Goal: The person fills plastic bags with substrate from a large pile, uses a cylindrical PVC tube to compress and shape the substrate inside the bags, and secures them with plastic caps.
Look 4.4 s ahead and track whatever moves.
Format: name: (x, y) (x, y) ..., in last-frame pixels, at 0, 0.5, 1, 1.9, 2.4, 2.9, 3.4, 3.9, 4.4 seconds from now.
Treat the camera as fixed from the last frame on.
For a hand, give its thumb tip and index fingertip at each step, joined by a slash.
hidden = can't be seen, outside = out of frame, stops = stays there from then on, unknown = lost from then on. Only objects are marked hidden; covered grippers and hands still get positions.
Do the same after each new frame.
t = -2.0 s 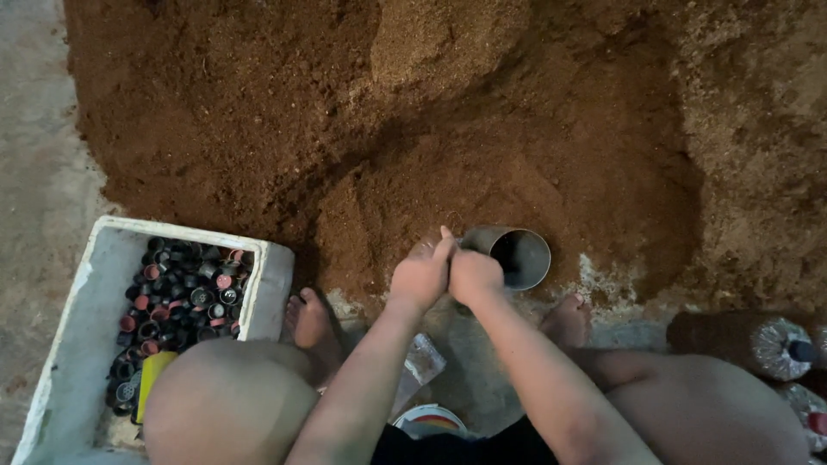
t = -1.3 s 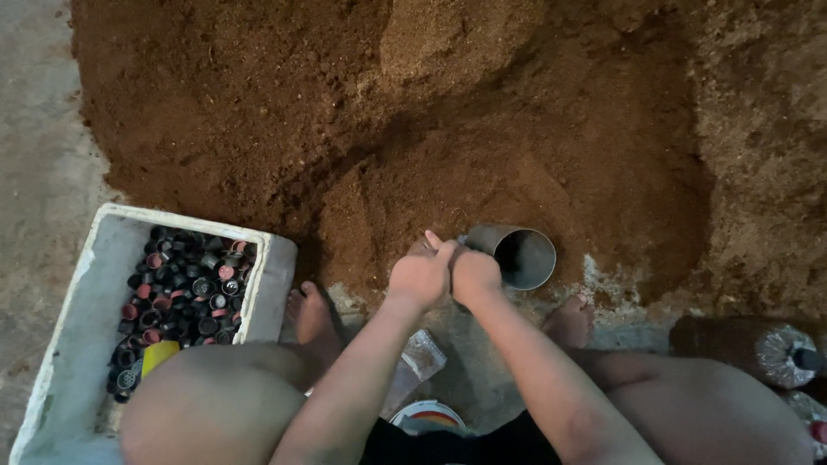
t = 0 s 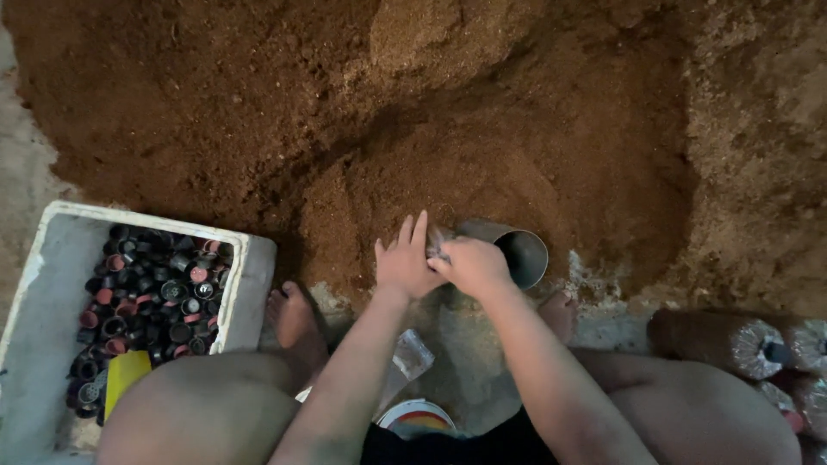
black plastic neck ring: hidden (453, 250) (454, 248) (456, 244) (451, 258) (453, 253) (449, 261) (445, 267) (453, 250)
left hand: (445, 271)/(425, 213) (441, 262)/(441, 234) (445, 267)/(440, 230) (439, 260)/(446, 238) (444, 264)/(450, 238) (451, 262)/(445, 254) (449, 288)/(450, 223) (461, 285)/(460, 242) (442, 261)/(448, 248)
right hand: (430, 258)/(451, 266) (429, 262)/(453, 249) (448, 245)/(448, 253) (442, 265)/(444, 250) (428, 275)/(447, 261) (430, 267)/(445, 252) (439, 258)/(448, 266) (446, 254)/(450, 266) (451, 266)/(439, 240)

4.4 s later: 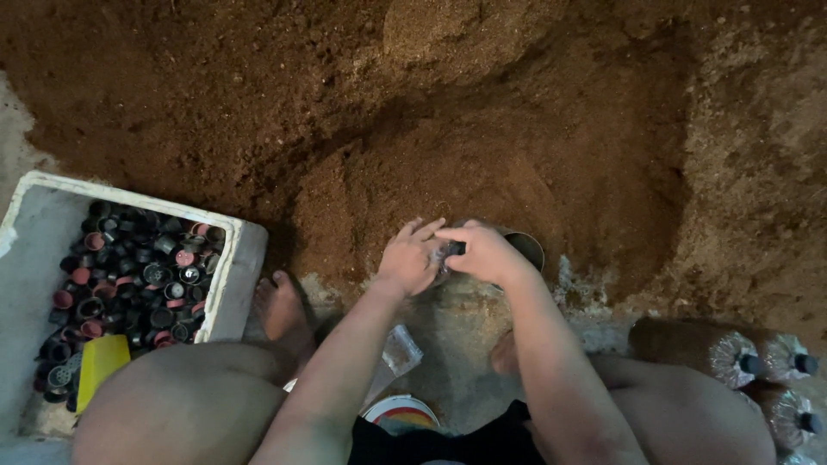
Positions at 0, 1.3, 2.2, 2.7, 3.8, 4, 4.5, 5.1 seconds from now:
clear plastic bag of substrate: (439, 260) (430, 256) (422, 250) (426, 262) (424, 256) (427, 255) stops
black plastic neck ring: (454, 248) (436, 251) (410, 257) (414, 258) (416, 253) (421, 252) (422, 246) (435, 248)
left hand: (438, 258)/(445, 245) (437, 268)/(432, 238) (430, 264)/(421, 250) (436, 271)/(421, 252) (430, 265)/(423, 250) (437, 260)/(430, 249) (431, 258)/(429, 238) (444, 265)/(442, 240)
right hand: (451, 263)/(439, 237) (420, 264)/(442, 253) (424, 256)/(442, 270) (424, 254)/(443, 267) (430, 249)/(445, 259) (432, 249)/(447, 262) (425, 241)/(451, 259) (462, 224)/(461, 240)

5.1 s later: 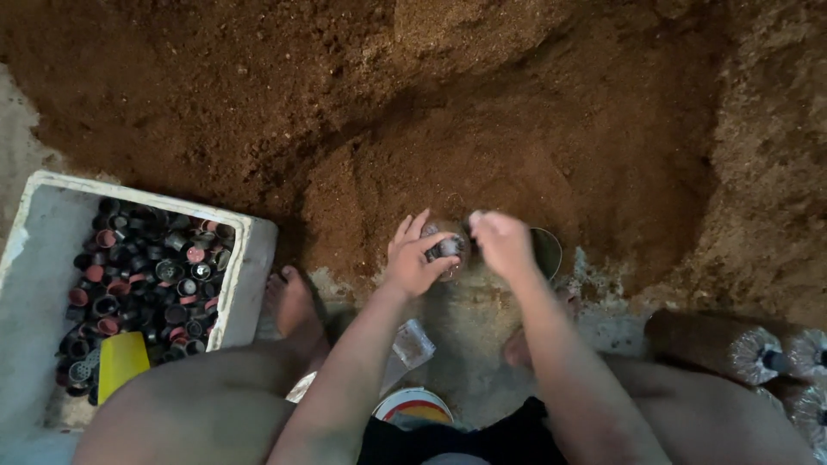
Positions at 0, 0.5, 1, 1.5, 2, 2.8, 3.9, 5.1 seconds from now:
black plastic neck ring: (447, 245) (437, 253) (436, 253) (431, 260) (434, 257) (436, 253) stops
left hand: (457, 263)/(454, 237) (448, 269)/(445, 244) (447, 265)/(439, 225) (448, 265)/(440, 227) (446, 266)/(440, 227) (441, 270)/(413, 232) (424, 229)/(413, 225) (432, 264)/(408, 237)
right hand: (475, 221)/(474, 237) (444, 208)/(454, 220) (438, 210)/(451, 226) (425, 240)/(454, 272) (437, 250)/(446, 258) (437, 247)/(446, 255) (434, 251)/(453, 265) (437, 249)/(457, 261)

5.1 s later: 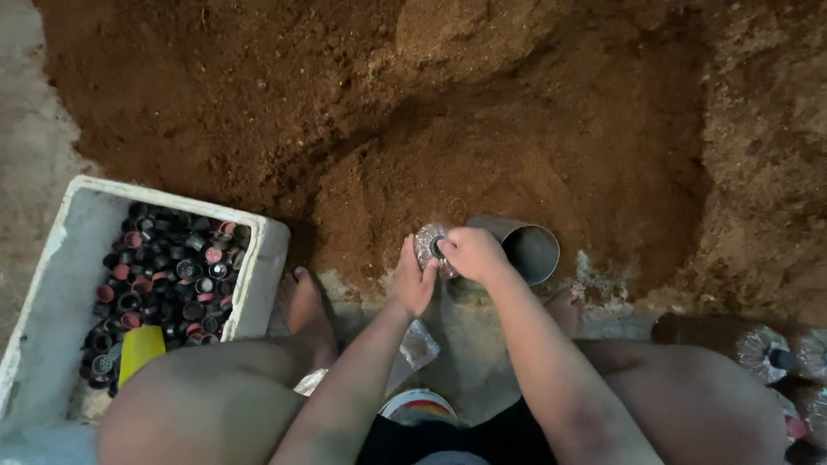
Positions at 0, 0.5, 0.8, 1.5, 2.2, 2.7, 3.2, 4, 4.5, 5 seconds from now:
left hand: (435, 261)/(412, 236) (444, 256)/(441, 236) (448, 257)/(442, 243) (449, 256)/(441, 239) (449, 255)/(450, 244) (450, 258)/(445, 241) (449, 259)/(448, 235) stops
right hand: (438, 244)/(457, 256) (439, 240)/(456, 251) (442, 243)/(453, 255) (438, 250)/(449, 236) (447, 253)/(464, 262) (441, 241)/(461, 256) (458, 237)/(455, 243) (470, 248)/(456, 242) (465, 249)/(465, 253) (456, 249)/(454, 250)

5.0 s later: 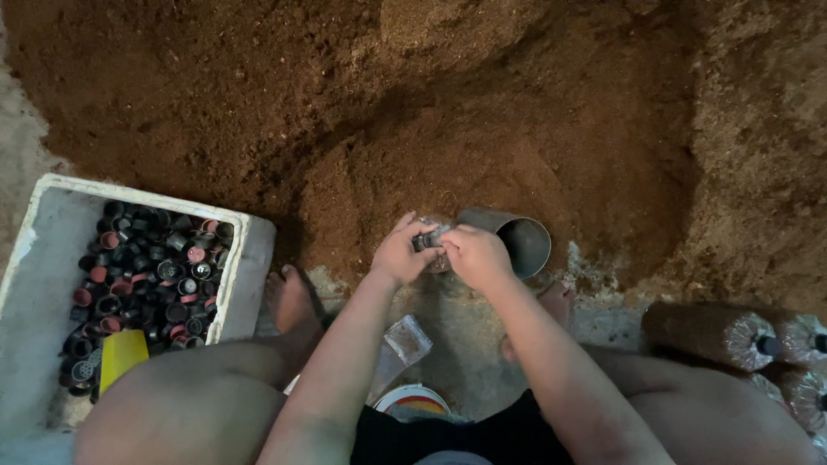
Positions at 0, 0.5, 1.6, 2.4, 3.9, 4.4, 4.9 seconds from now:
left hand: (440, 254)/(437, 229) (439, 254)/(436, 228) (437, 255)/(436, 229) (440, 253)/(436, 229) (412, 240)/(413, 228) (417, 227)/(418, 234) (409, 225)/(406, 215)
right hand: (446, 246)/(443, 246) (435, 250)/(441, 245) (440, 244)/(434, 244) (434, 249)/(437, 240) (434, 251)/(434, 230) stops

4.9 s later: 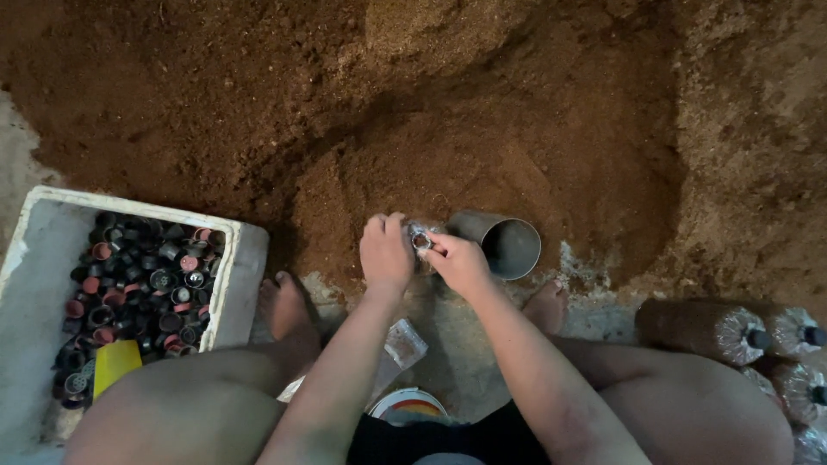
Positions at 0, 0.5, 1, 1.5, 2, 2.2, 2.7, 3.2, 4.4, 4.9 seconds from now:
black plastic cap: hidden hidden hidden hidden (424, 233) (427, 236) (427, 239) (424, 239) (422, 239) (426, 253)
left hand: (402, 228)/(398, 219) (432, 253)/(424, 232) (432, 253)/(419, 232) (432, 253)/(418, 233) (432, 255)/(416, 237) (433, 254)/(418, 235) (432, 255)/(417, 237) (431, 257)/(418, 233) (425, 239)/(407, 227) (437, 241)/(410, 240)
right hand: (426, 256)/(426, 236) (426, 257)/(428, 238) (431, 237)/(431, 241) (428, 225)/(434, 229) (427, 236)/(423, 220) (432, 237)/(429, 223) (428, 241)/(428, 229) (422, 240)/(438, 217) (425, 234)/(446, 225) (409, 272)/(446, 235)

